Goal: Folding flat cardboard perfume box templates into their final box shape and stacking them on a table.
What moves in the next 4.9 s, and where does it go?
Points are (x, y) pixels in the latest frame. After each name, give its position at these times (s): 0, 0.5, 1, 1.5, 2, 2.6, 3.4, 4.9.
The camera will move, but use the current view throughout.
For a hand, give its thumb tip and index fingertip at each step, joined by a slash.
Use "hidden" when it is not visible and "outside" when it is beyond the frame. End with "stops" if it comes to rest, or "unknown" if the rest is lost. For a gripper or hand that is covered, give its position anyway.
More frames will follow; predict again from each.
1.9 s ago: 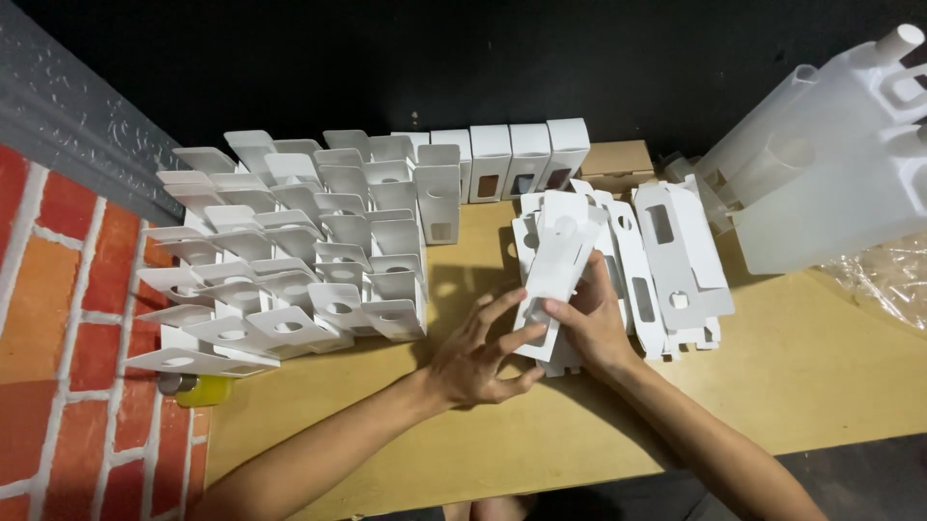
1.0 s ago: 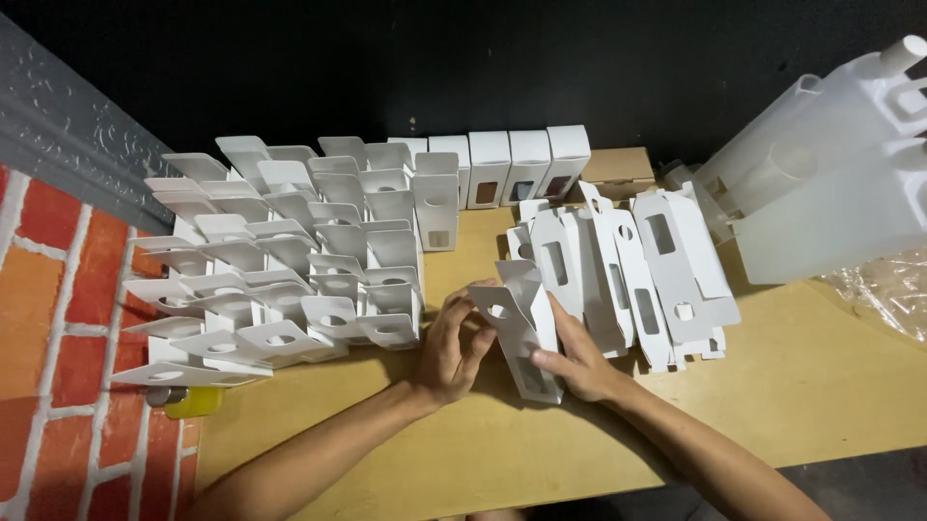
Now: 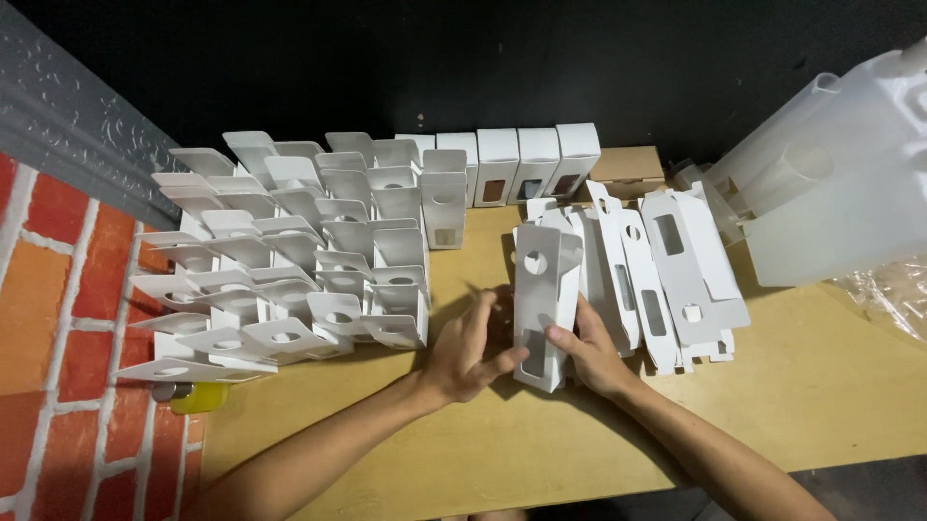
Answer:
white perfume box with window: (546, 307) (540, 309) (542, 310) (545, 308) (536, 321) (537, 318) (535, 319) (519, 333)
left hand: (527, 364)/(508, 305) (542, 361)/(511, 318) (539, 367)/(514, 318) (535, 372)/(512, 313) (511, 353)/(520, 281) (531, 373)/(508, 312) (529, 375)/(513, 302) (534, 378)/(522, 335)
right hand: (542, 326)/(535, 294) (537, 329)/(536, 311) (537, 328)/(539, 321) (543, 329)/(542, 309) (555, 326)/(553, 268) (527, 342)/(528, 338) (528, 360)/(526, 343) (533, 356)/(530, 325)

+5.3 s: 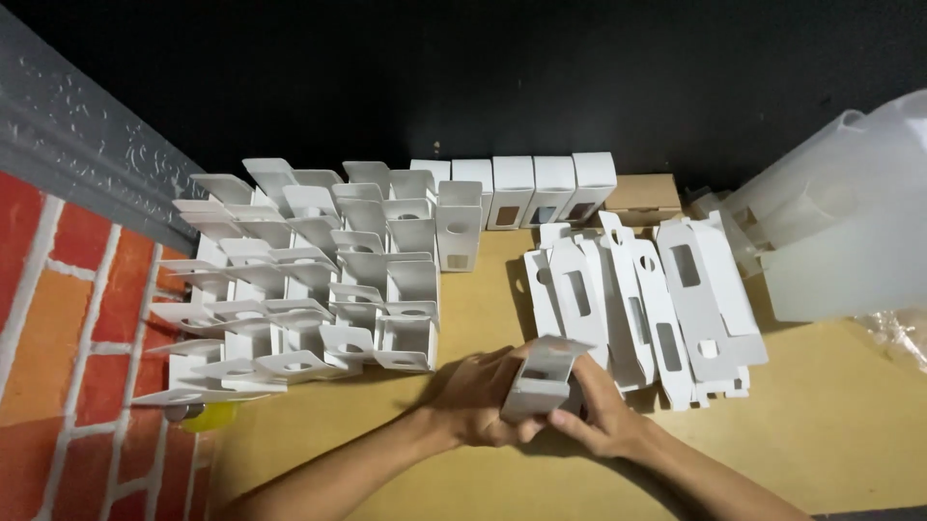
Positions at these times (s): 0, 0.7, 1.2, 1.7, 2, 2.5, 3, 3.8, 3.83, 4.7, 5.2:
white perfume box with window: (542, 381) (550, 394) (547, 386) (517, 334) (521, 345) (520, 347) (520, 345) (518, 337) (518, 337) (541, 317) (539, 344)
left hand: (538, 418)/(547, 348) (550, 439)/(547, 353) (548, 440)/(531, 348) (544, 391)/(501, 318) (549, 382)/(511, 307) (541, 379)/(511, 314) (539, 378)/(515, 314) (538, 354)/(520, 312) (538, 354)/(519, 312) (513, 352)/(511, 295) (537, 389)/(523, 333)
right hand: (555, 413)/(537, 358) (532, 437)/(542, 371) (517, 430)/(533, 371) (502, 365)/(525, 327) (508, 375)/(530, 333) (508, 370)/(528, 343) (494, 369)/(520, 335) (504, 377)/(532, 312) (504, 377)/(533, 312) (549, 344)/(557, 283) (580, 354)/(537, 324)

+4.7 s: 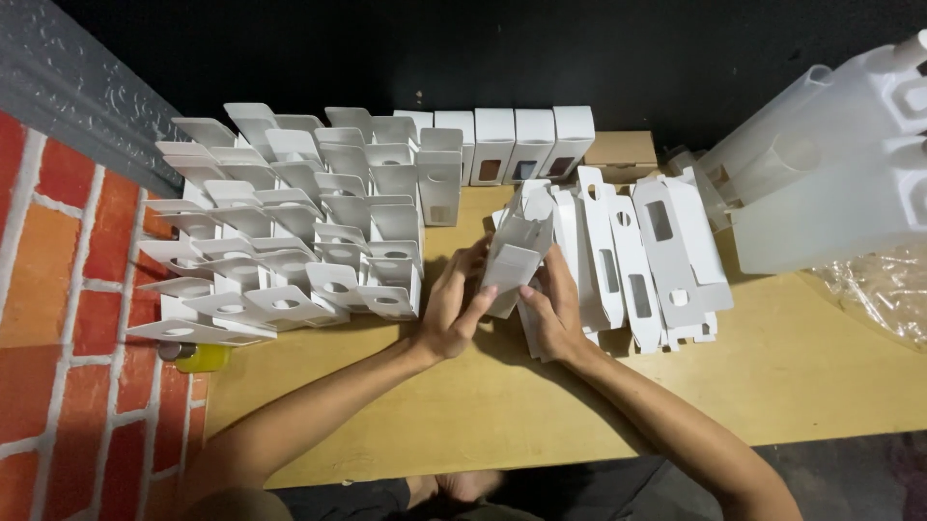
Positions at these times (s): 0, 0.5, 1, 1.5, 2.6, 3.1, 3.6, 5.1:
white perfume box with window: (517, 258) (516, 284) (513, 298) (508, 301) (504, 302) (503, 298) (501, 300) (487, 290)
left hand: (490, 287)/(489, 237) (513, 328)/(500, 274) (514, 332)/(511, 286) (515, 333)/(512, 282) (515, 333)/(519, 287) (517, 333)/(522, 292) (516, 334)/(519, 286) (523, 319)/(494, 262)
right hand: (525, 283)/(533, 228) (552, 290)/(515, 267) (534, 288)/(505, 268) (523, 297)/(499, 278) (514, 307)/(499, 279) (517, 303)/(495, 277) (519, 302)/(497, 281) (494, 317)/(508, 263)

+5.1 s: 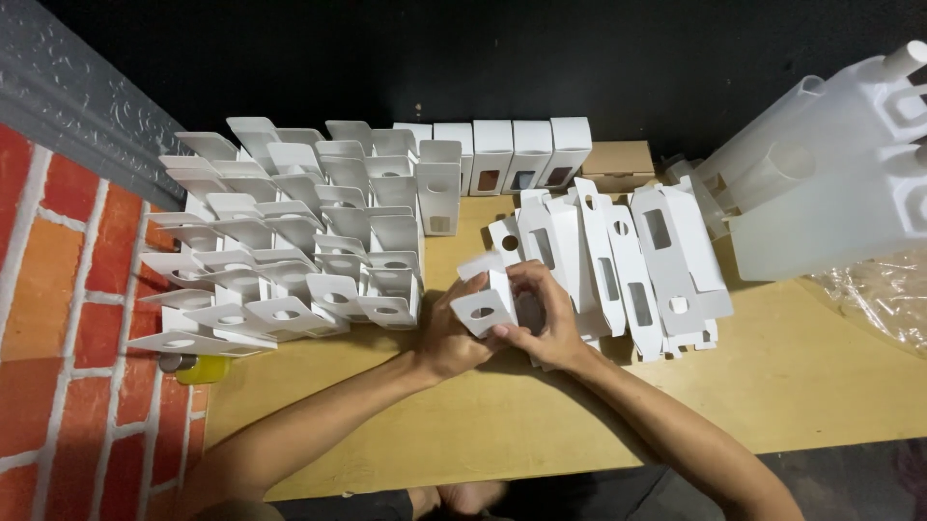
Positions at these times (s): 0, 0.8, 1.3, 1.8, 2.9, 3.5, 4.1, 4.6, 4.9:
white perfume box with window: (487, 300) (495, 290) (501, 286) (510, 281) (487, 286) (513, 284) stops
left hand: (522, 328)/(493, 272) (524, 332)/(497, 269) (516, 329)/(496, 268) (519, 326)/(496, 274) (525, 318)/(492, 275) (505, 330)/(482, 270) (503, 327)/(483, 271) (506, 331)/(481, 271) (508, 333)/(481, 275)
right hand: (494, 327)/(507, 272) (519, 322)/(512, 277) (510, 315)/(519, 263) (510, 308)/(519, 262) (491, 323)/(508, 261) (485, 317)/(506, 287) stops

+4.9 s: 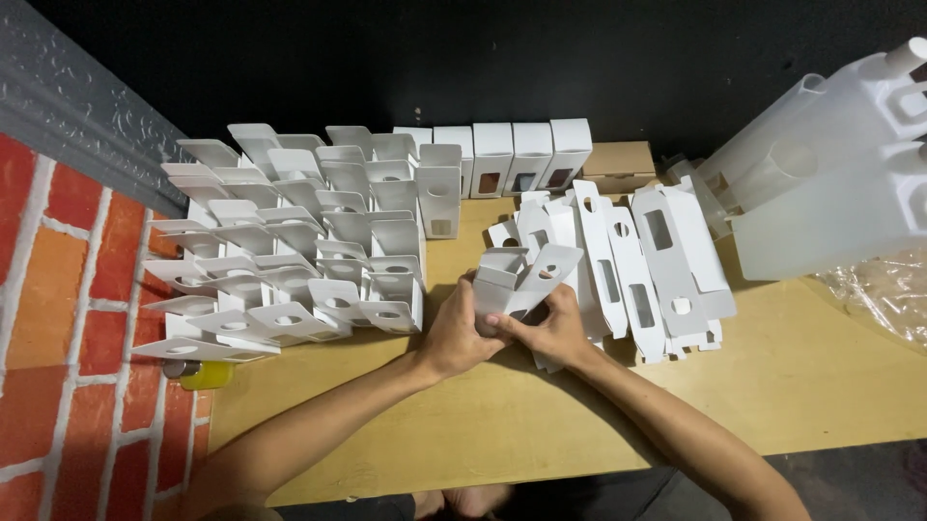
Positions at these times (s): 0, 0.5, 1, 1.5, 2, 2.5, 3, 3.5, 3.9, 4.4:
white perfume box with window: (517, 285) (517, 285) (541, 236) (472, 262) (441, 232) stops
flat white box template with window: (549, 243) (549, 243) (549, 243) (549, 243) (549, 243) (549, 243) (547, 259) (563, 262) (554, 259) (554, 258)
left hand: (510, 335)/(482, 277) (509, 332)/(483, 276) (507, 319)/(470, 247) (525, 391)/(518, 383) (524, 384)/(527, 370) (522, 378)/(518, 353) (524, 370)/(520, 345) (525, 380)/(543, 351) (526, 376)/(529, 342) (528, 378)/(532, 338)
right hand: (489, 317)/(505, 291) (492, 316)/(505, 285) (524, 273)/(538, 231) (472, 295)/(483, 246) (446, 263)/(469, 247) (450, 263)/(465, 248) (524, 258)/(538, 230) (525, 276)/(559, 222) (527, 287)/(543, 231) (530, 289)/(561, 211)

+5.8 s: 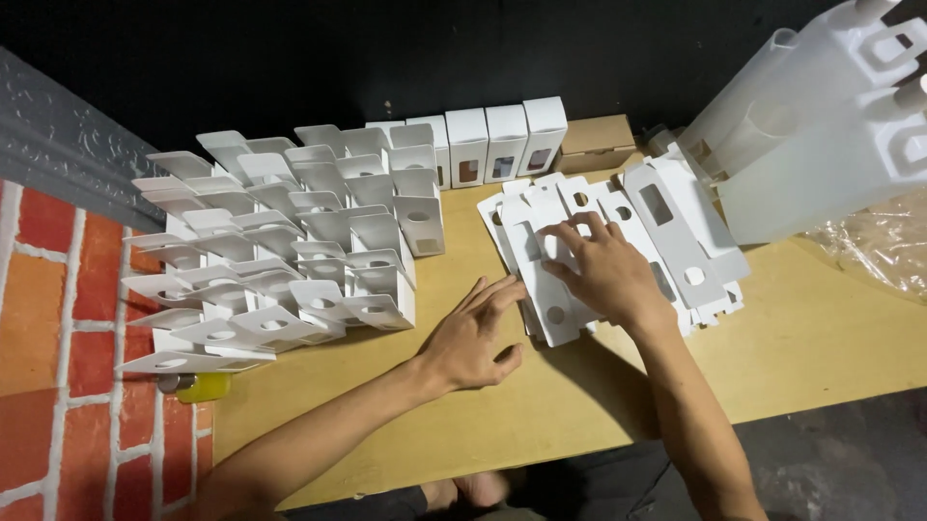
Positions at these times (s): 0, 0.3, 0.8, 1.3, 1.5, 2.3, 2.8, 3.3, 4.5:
flat white box template with side flap: (687, 227) (675, 225) (637, 194) (540, 273) (545, 271) (545, 271) (545, 271) hidden hidden
bunch of flat white box templates: hidden hidden hidden (699, 250) (699, 250) (665, 254) (655, 223) (579, 258) (663, 247)
left hand: (518, 349)/(526, 296) (516, 346)/(538, 296) (518, 349)/(543, 296) (518, 337)/(530, 284) (518, 344)/(533, 294) (523, 339)/(539, 286) (524, 341)/(540, 286) (520, 345)/(529, 295) (516, 347)/(521, 264)
right hand: (550, 263)/(549, 234) (631, 197)/(657, 168) (605, 228)/(650, 169) (535, 268)/(535, 228) (595, 224)/(589, 197) (622, 263)/(665, 204) (661, 237)/(662, 191) (562, 304)/(567, 233) (674, 197)/(660, 224)

